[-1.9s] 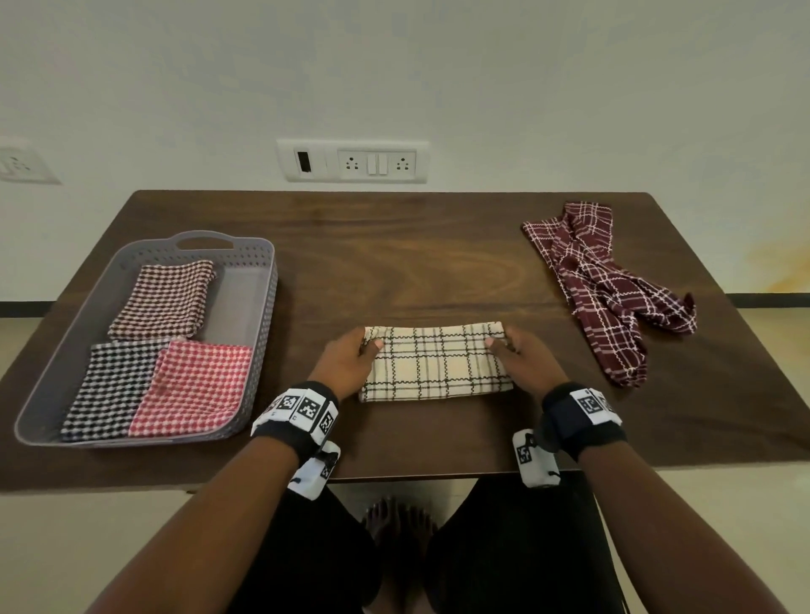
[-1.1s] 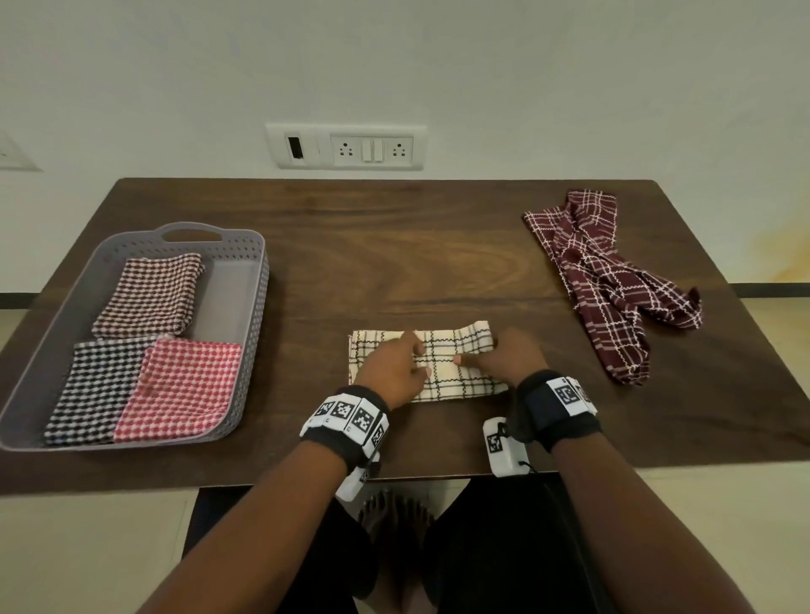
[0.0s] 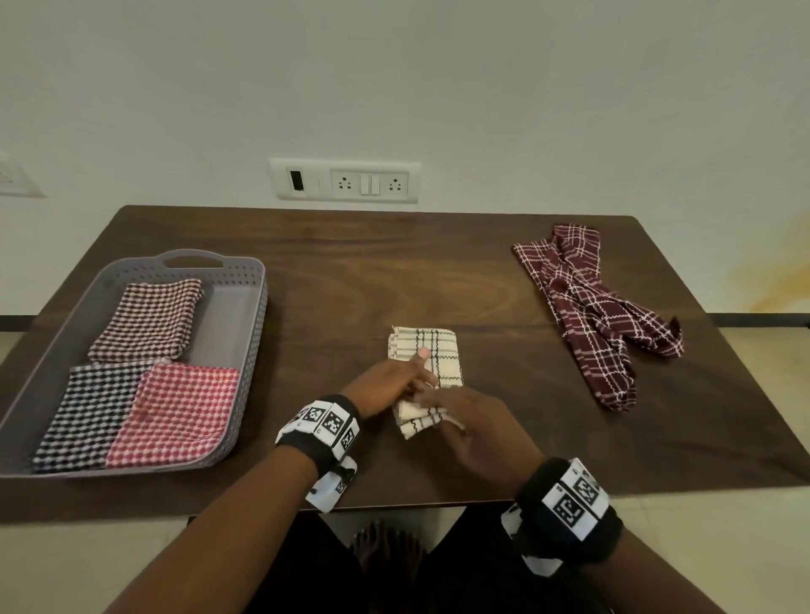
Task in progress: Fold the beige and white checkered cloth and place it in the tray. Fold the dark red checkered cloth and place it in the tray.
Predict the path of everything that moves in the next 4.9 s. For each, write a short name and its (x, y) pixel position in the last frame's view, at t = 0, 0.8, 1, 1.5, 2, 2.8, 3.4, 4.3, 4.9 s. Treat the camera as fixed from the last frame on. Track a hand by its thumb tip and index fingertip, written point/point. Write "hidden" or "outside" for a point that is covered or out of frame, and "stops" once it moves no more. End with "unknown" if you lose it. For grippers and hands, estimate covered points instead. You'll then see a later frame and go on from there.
beige and white checkered cloth: (428, 373) (427, 367) (426, 361) (374, 332) (194, 329) (208, 330) (217, 333) stops
dark red checkered cloth: (590, 310) (590, 310) (590, 310) (590, 310) (590, 310) (590, 310) (590, 310) (564, 329) (430, 425)
left hand: (426, 346)/(439, 384) (406, 331)/(398, 345) (399, 329)/(387, 344) (354, 308)/(362, 348) (168, 322)/(160, 312) (220, 352)/(212, 333) (332, 302)/(323, 278) (506, 377)/(528, 354) (412, 327)/(413, 315)
right hand: (439, 417)/(418, 393) (434, 339)/(448, 339) (425, 336)/(448, 346) (379, 317)/(384, 312) (214, 305)/(219, 284) (237, 329)/(238, 322) (366, 333)/(372, 323) (531, 364)/(527, 374) (437, 323)/(428, 323)

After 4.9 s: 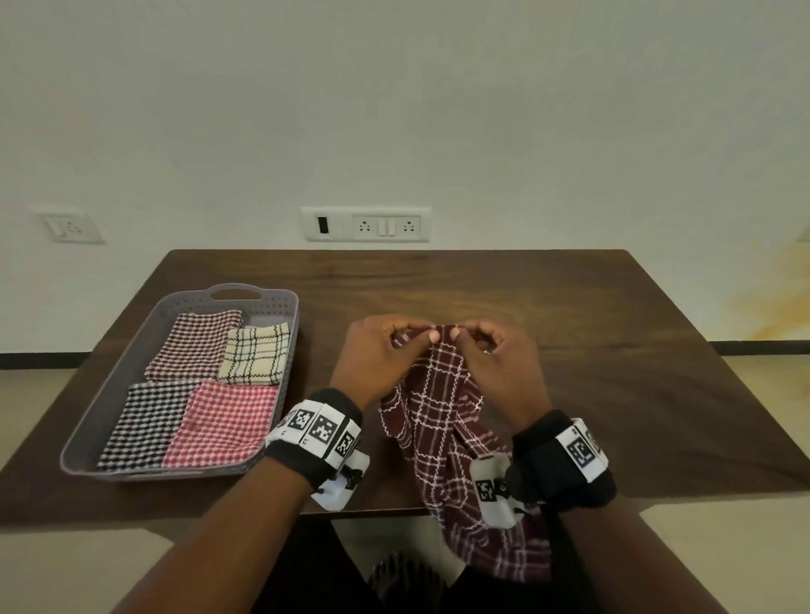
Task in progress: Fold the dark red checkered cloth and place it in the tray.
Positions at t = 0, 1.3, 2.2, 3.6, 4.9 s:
dark red checkered cloth: (449, 437) (476, 213) (468, 353) (460, 376) (464, 388)
left hand: (435, 335)/(435, 326) (340, 187)/(347, 181) (356, 334)/(352, 328) (366, 346)/(353, 339) (368, 391)/(357, 354)
right hand: (456, 331)/(449, 331) (607, 163)/(603, 161) (621, 344)/(620, 337) (559, 353)/(568, 346) (559, 384)/(582, 387)

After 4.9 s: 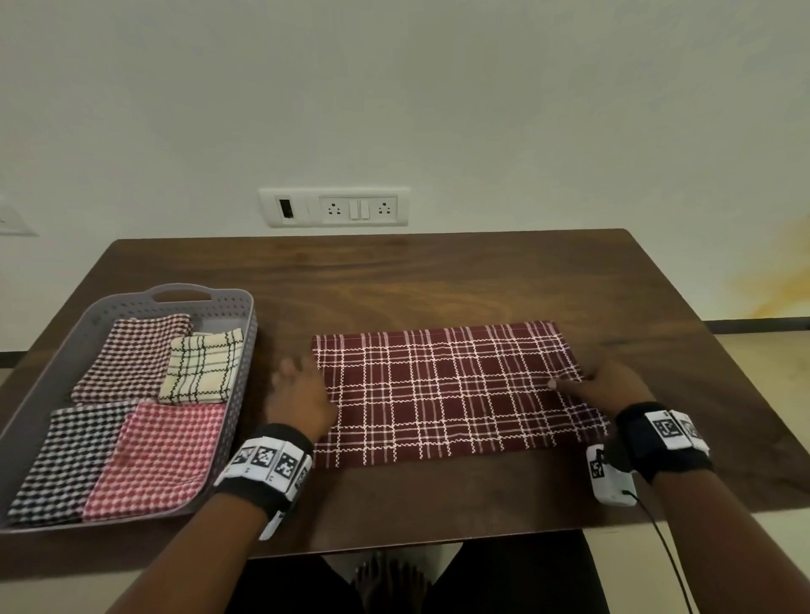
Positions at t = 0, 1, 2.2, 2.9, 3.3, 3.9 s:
dark red checkered cloth: (445, 390) (397, 391) (378, 388) (379, 389) (387, 390) (394, 395)
left hand: (333, 407)/(320, 364) (346, 364)/(352, 379) (313, 386)/(317, 379) (393, 414)/(377, 368) (425, 441)/(385, 369) (423, 434)/(402, 379)
right hand: (549, 391)/(574, 392) (433, 370)/(418, 339) (326, 452)/(314, 452) (394, 431)/(403, 363) (422, 452)/(444, 370) (441, 424)/(453, 425)

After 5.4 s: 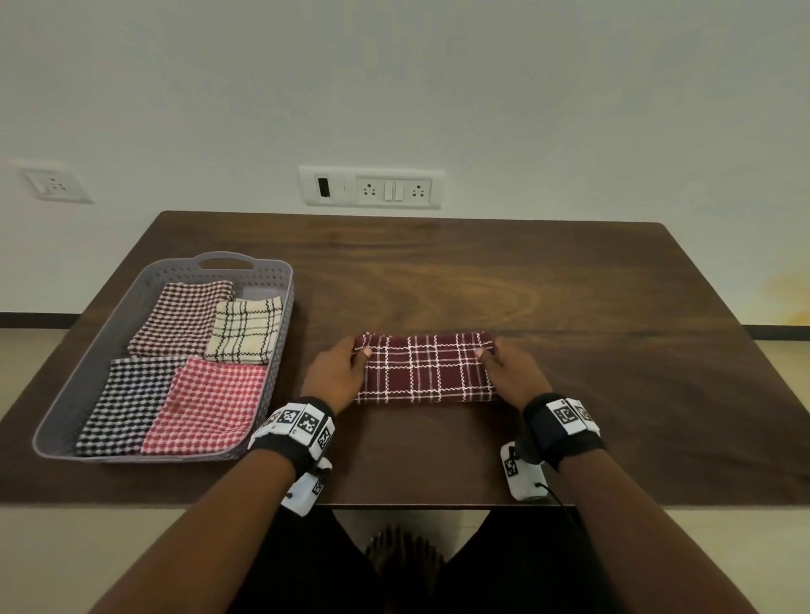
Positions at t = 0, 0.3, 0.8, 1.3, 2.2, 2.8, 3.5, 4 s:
dark red checkered cloth: (424, 368) (426, 368) (426, 371) (425, 371) (443, 310) (443, 380) (443, 383) (425, 369)
left hand: (367, 348)/(363, 350) (369, 335)/(360, 340) (361, 337)/(347, 335) (415, 374)/(397, 342) (398, 266)/(451, 292) (421, 336)/(448, 372) (416, 336)/(406, 356) (392, 323)/(382, 351)
right hand: (478, 350)/(484, 359) (480, 343)/(487, 349) (468, 348)/(487, 336) (428, 370)/(446, 331) (451, 353)/(439, 341) (450, 409)/(433, 376) (437, 342)/(457, 344) (413, 342)/(414, 340)

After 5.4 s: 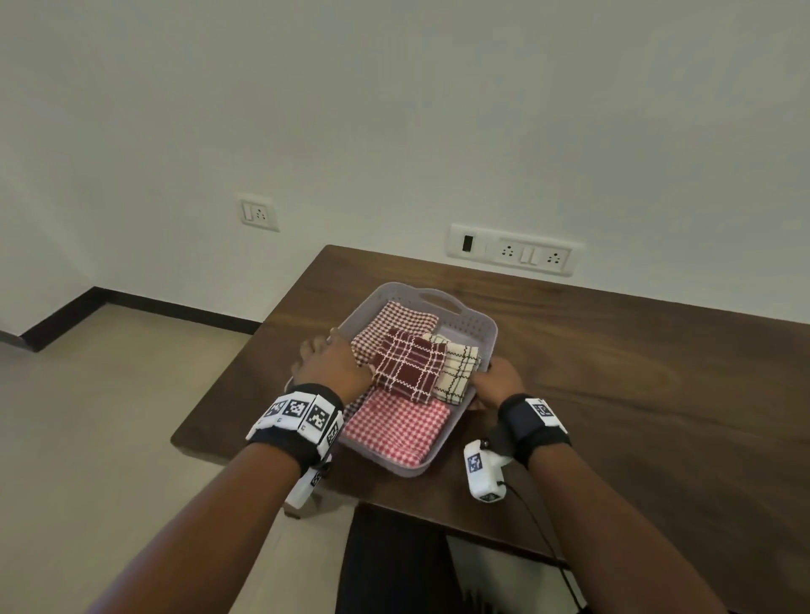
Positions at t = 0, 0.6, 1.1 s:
grey plastic tray: (399, 377) (672, 346) (674, 308)
left hand: (373, 371)/(333, 334) (593, 372)/(584, 374) (592, 316)/(590, 320)
right hand: (473, 381)/(469, 382) (700, 404)/(701, 389) (687, 353)/(694, 360)

